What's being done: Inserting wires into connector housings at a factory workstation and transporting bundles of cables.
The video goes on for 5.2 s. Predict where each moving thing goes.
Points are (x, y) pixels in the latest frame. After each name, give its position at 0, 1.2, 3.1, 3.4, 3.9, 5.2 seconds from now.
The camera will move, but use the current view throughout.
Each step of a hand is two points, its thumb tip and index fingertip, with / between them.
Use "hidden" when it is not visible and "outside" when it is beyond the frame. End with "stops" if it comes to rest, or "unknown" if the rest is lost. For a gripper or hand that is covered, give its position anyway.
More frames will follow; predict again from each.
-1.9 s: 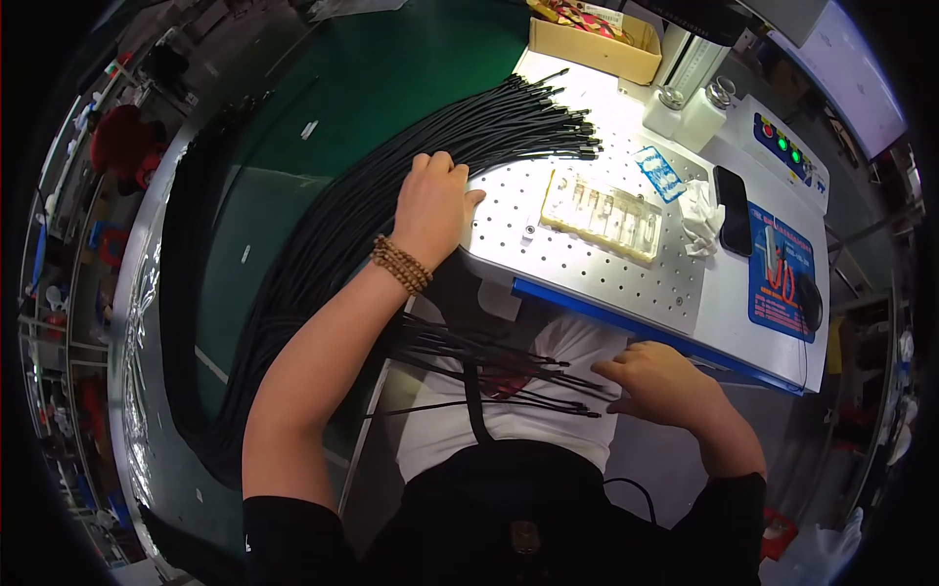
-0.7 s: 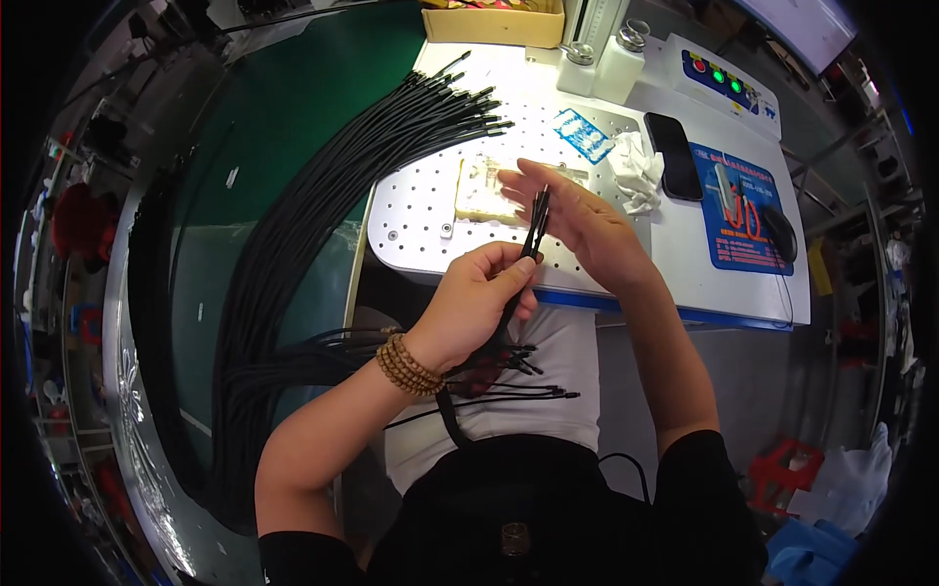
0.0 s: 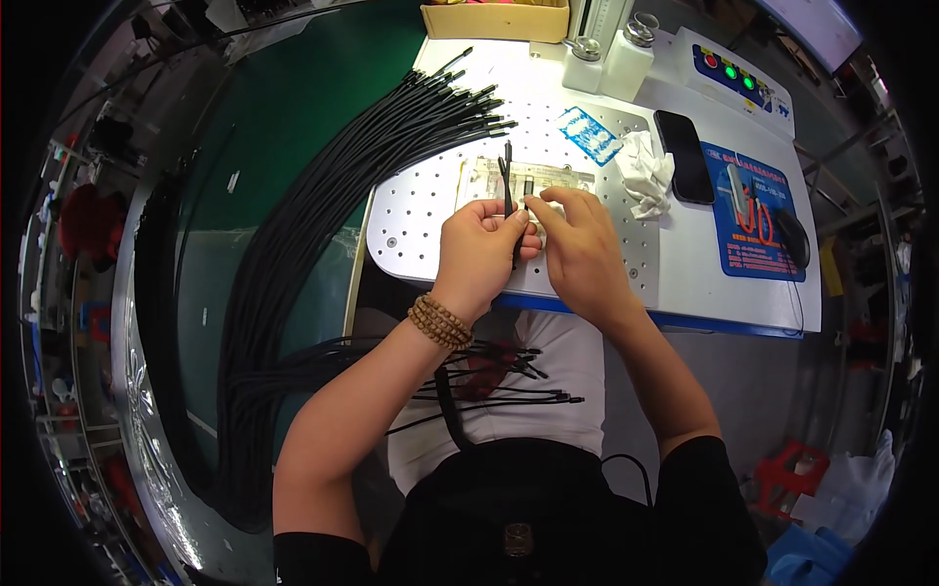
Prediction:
bunch of three black cables: (509, 205) (515, 256) (516, 262) (517, 259) (508, 229) hidden
left hand: (523, 210)/(522, 212) (509, 223)/(488, 209) (494, 229)/(493, 198) (494, 229)/(495, 197) (506, 241)/(495, 182) (343, 173)/(342, 157)
right hand: (555, 237)/(533, 201) (540, 232)/(515, 195) (540, 236)/(516, 196) (537, 238)/(518, 197) (539, 238)/(519, 197) (427, 241)/(410, 232)

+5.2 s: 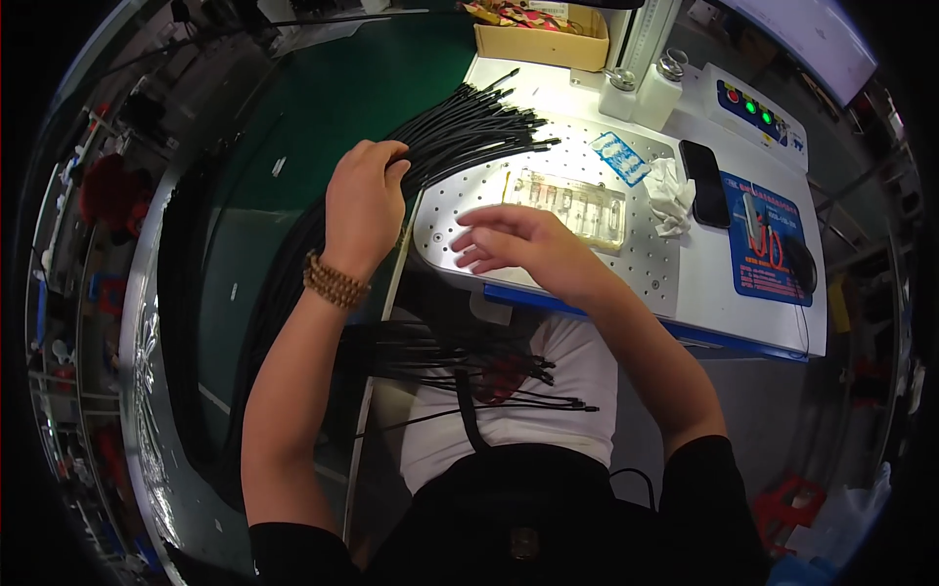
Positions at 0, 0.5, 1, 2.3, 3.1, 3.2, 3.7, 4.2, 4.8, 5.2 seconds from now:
bunch of three black cables: (411, 158) (566, 266) (550, 242) (540, 270) (545, 265) (549, 268) (548, 267) (549, 265) (550, 265) (567, 231)
left hand: (407, 165)/(407, 151) (560, 325)/(560, 320) (558, 247)/(559, 252) (547, 229)/(547, 233) (535, 225)/(536, 200) (535, 225)/(538, 198) (534, 229)/(537, 203) (535, 229)/(538, 204) (539, 232)/(537, 201) (562, 267)/(546, 200)
right hand: (483, 235)/(463, 228) (551, 200)/(520, 206) (607, 233)/(597, 207) (574, 246)/(554, 207) stops

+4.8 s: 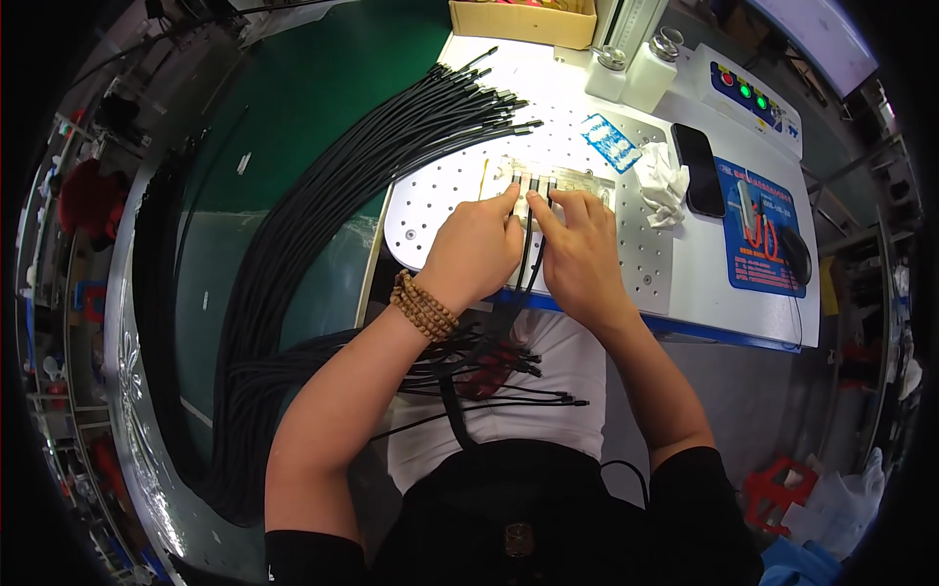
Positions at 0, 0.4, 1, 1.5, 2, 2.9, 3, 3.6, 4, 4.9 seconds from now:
bunch of three black cables: (530, 259) (547, 222) hidden hidden hidden hidden hidden hidden hidden hidden
bunch of three black cables: hidden hidden (409, 167) (533, 259) (551, 248) (536, 250) (528, 251) (525, 264) stops
left hand: (516, 224)/(513, 190) (543, 262)/(523, 188) (401, 181)/(392, 177) (490, 345)/(495, 310) (556, 264)/(558, 269) (546, 214)/(548, 227) (539, 217)/(534, 227) unknown
right hand: (553, 240)/(536, 197) (552, 228)/(541, 185) (555, 378)/(551, 345) (543, 161)/(518, 160) (593, 193)/(555, 172) (573, 234)/(554, 200) (572, 233)/(552, 200) (557, 235)/(537, 200) (553, 232)/(532, 196) unknown

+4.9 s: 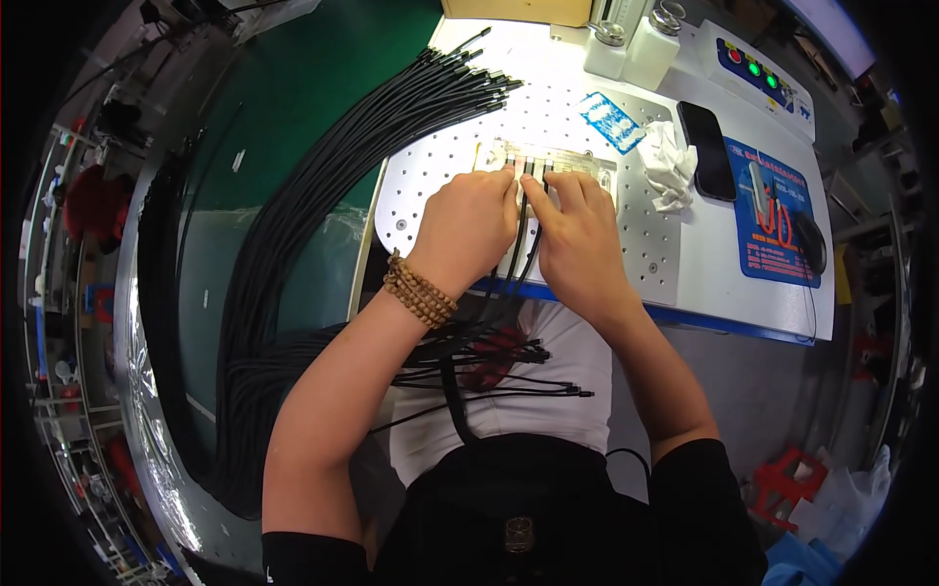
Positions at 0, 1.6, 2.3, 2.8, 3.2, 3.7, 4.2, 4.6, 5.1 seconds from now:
bunch of three black cables: hidden hidden hidden hidden hidden (424, 167) (484, 209) (528, 228) (521, 209)
left hand: (514, 190)/(513, 182) (513, 196)/(514, 181) (528, 221)/(507, 174) (511, 334)/(516, 261) (402, 179)/(377, 167) (407, 197)/(392, 191) (431, 295)/(430, 261) (526, 249)/(533, 257) (530, 221)/(533, 222)

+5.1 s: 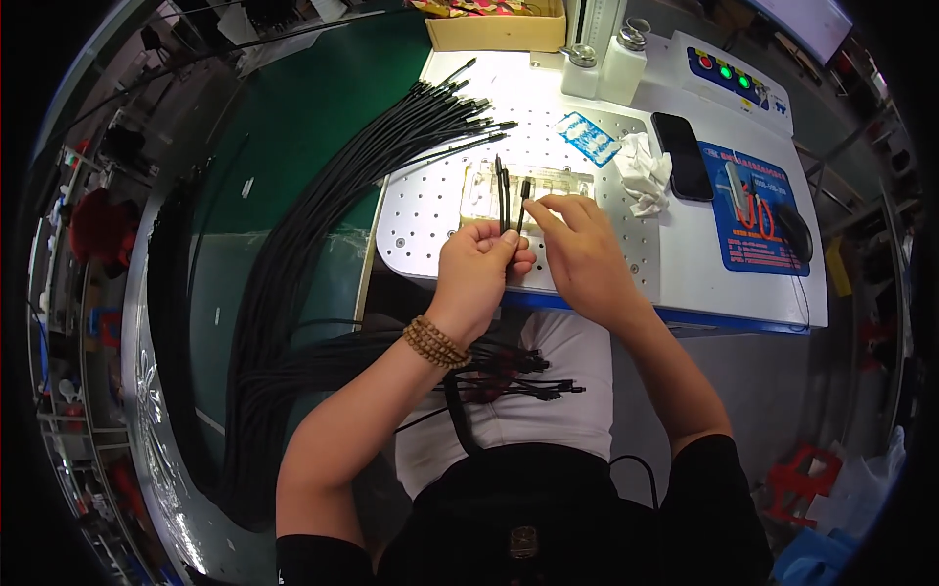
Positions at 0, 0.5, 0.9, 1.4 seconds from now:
bunch of three black cables: (508, 223) (518, 217) (491, 249) (502, 262)
left hand: (517, 234)/(520, 234) (522, 221)/(525, 224) (497, 223)/(498, 225) (514, 236)/(499, 229)
right hand: (556, 237)/(536, 208) (551, 234)/(532, 197) (546, 234)/(525, 197) (540, 234)/(514, 197)

